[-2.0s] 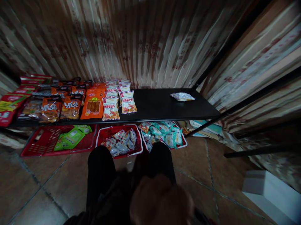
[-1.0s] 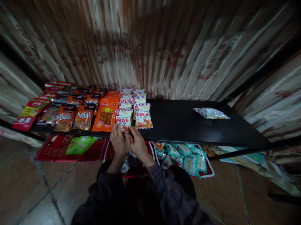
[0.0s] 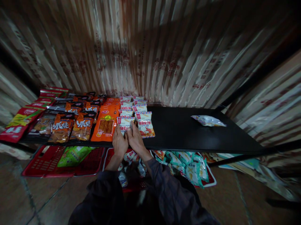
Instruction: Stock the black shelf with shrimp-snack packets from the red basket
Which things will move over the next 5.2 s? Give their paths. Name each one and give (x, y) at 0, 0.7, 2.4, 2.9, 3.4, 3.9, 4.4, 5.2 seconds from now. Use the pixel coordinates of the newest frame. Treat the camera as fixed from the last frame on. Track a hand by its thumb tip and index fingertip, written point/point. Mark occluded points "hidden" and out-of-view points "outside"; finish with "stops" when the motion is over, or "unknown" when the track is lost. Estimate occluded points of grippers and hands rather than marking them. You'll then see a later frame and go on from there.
left hand: (126, 132)/(119, 124) (149, 134)/(141, 123) (146, 125)/(137, 117) (147, 122)/(136, 115) (146, 123)/(137, 115) (146, 123)/(136, 115) (154, 139)/(150, 128) (146, 164)/(145, 161)
right hand: (129, 129)/(131, 122) (152, 124)/(154, 120) (150, 117)/(147, 115) (150, 109)/(146, 109) (149, 109)/(146, 109) (152, 111)/(151, 110) (160, 125)/(156, 121) unknown

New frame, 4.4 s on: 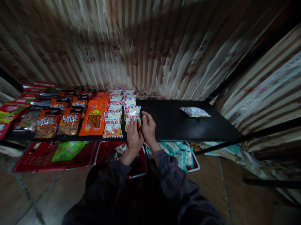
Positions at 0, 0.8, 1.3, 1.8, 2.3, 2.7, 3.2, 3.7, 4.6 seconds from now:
white shrimp-snack packet with striped edges: hidden hidden (135, 151) (132, 157) (138, 172) (139, 170) (142, 162) (139, 162) (134, 149)
left hand: (140, 131)/(137, 121) (137, 155)/(136, 153) (137, 156)/(136, 154) (129, 154)/(129, 152) (130, 155)/(129, 156) (131, 156)/(132, 157) (142, 168)/(141, 155) (137, 162)/(136, 154) (133, 150)/(132, 145)

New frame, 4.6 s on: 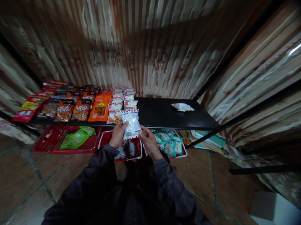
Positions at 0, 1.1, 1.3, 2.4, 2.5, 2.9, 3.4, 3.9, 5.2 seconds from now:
white shrimp-snack packet with striped edges: (131, 124) (134, 125) (134, 125) (134, 125) (134, 125) (134, 126) (135, 128) (142, 129) (143, 136)
left hand: (129, 122)/(129, 123) (131, 125)/(130, 122) (132, 125)/(130, 122) (131, 123)/(129, 123) (131, 123)/(129, 123) (133, 123)/(132, 124) (135, 123)/(132, 124) (131, 121)/(129, 121) (144, 124)/(142, 123)
right hand: (140, 132)/(140, 127) (143, 135)/(143, 136) (144, 135)/(143, 135) (145, 135)/(146, 132) (145, 135)/(146, 132) (146, 137)/(143, 134) (144, 140)/(143, 139) (147, 139)/(147, 136) (150, 147)/(147, 150)

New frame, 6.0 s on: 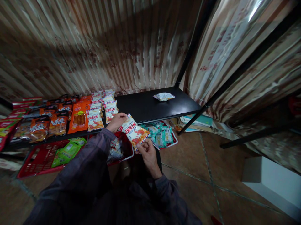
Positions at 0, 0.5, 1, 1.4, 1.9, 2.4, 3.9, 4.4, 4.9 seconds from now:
white shrimp-snack packet with striped edges: (134, 133) (140, 133) (129, 132) (123, 130) (128, 115) (126, 96) (120, 93) (119, 92) (119, 95)
left hand: (129, 119)/(128, 118) (125, 124)/(124, 124) (128, 134)/(119, 126) (122, 133)/(113, 125) (127, 120)/(120, 112) (126, 100)/(122, 96) unknown
right hand: (138, 144)/(143, 143) (140, 142)/(143, 141) (128, 143)/(132, 140) (126, 140)/(129, 139) (133, 118)/(136, 115) (129, 100)/(132, 97) (124, 97)/(123, 94) (123, 95)/(123, 92) (126, 104)/(124, 101)

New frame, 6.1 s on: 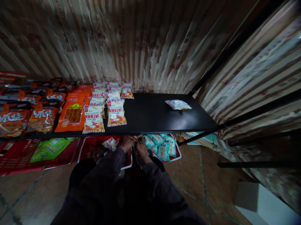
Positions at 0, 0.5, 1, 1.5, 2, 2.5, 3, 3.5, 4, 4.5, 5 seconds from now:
white shrimp-snack packet with striped edges: (135, 139) (135, 141) (128, 152) (119, 160) (123, 157) (123, 157) (121, 159) (120, 160) (118, 163) (117, 159) (113, 163)
left hand: (133, 140)/(133, 137) (133, 142)/(132, 138) (124, 161)/(123, 157) (111, 153)/(113, 150) (110, 144)/(111, 143) (109, 143)/(108, 142) (107, 139)/(107, 141) (111, 141)/(110, 140) (117, 141)/(115, 138) (113, 143)/(111, 139) (108, 141)/(106, 139)
right hand: (137, 141)/(139, 136) (134, 143)/(138, 138) (131, 160)/(131, 154) (128, 171)/(129, 160) (131, 172)/(134, 161) (121, 179)/(124, 174) (117, 185)/(121, 174) (121, 184)/(123, 172) (122, 186)/(125, 170) (134, 173)/(137, 170) (137, 179)/(137, 180)

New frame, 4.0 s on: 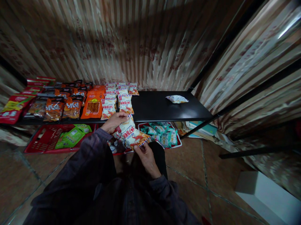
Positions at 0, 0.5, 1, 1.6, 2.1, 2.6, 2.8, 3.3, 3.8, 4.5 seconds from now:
white shrimp-snack packet with striped edges: (131, 133) (131, 130) (129, 131) (132, 131) (135, 131) (136, 131) (135, 128) (134, 127) (133, 129) (135, 127)
left hand: (131, 119)/(129, 118) (129, 118)/(126, 117) (125, 117)/(123, 117) (128, 116)/(126, 115) (129, 115)/(127, 115) (128, 116)/(127, 116) (126, 117)/(125, 116) (121, 112)/(126, 117) (124, 114)/(124, 117) (122, 117)/(122, 118)
right hand: (135, 146)/(136, 140) (143, 139)/(145, 140) (145, 141)/(144, 144) (146, 140)/(147, 143) (145, 140)/(145, 137) (146, 137)/(149, 137) (145, 138)/(146, 137) (140, 142)/(135, 140) (140, 144)/(134, 141) (143, 141)/(141, 139)

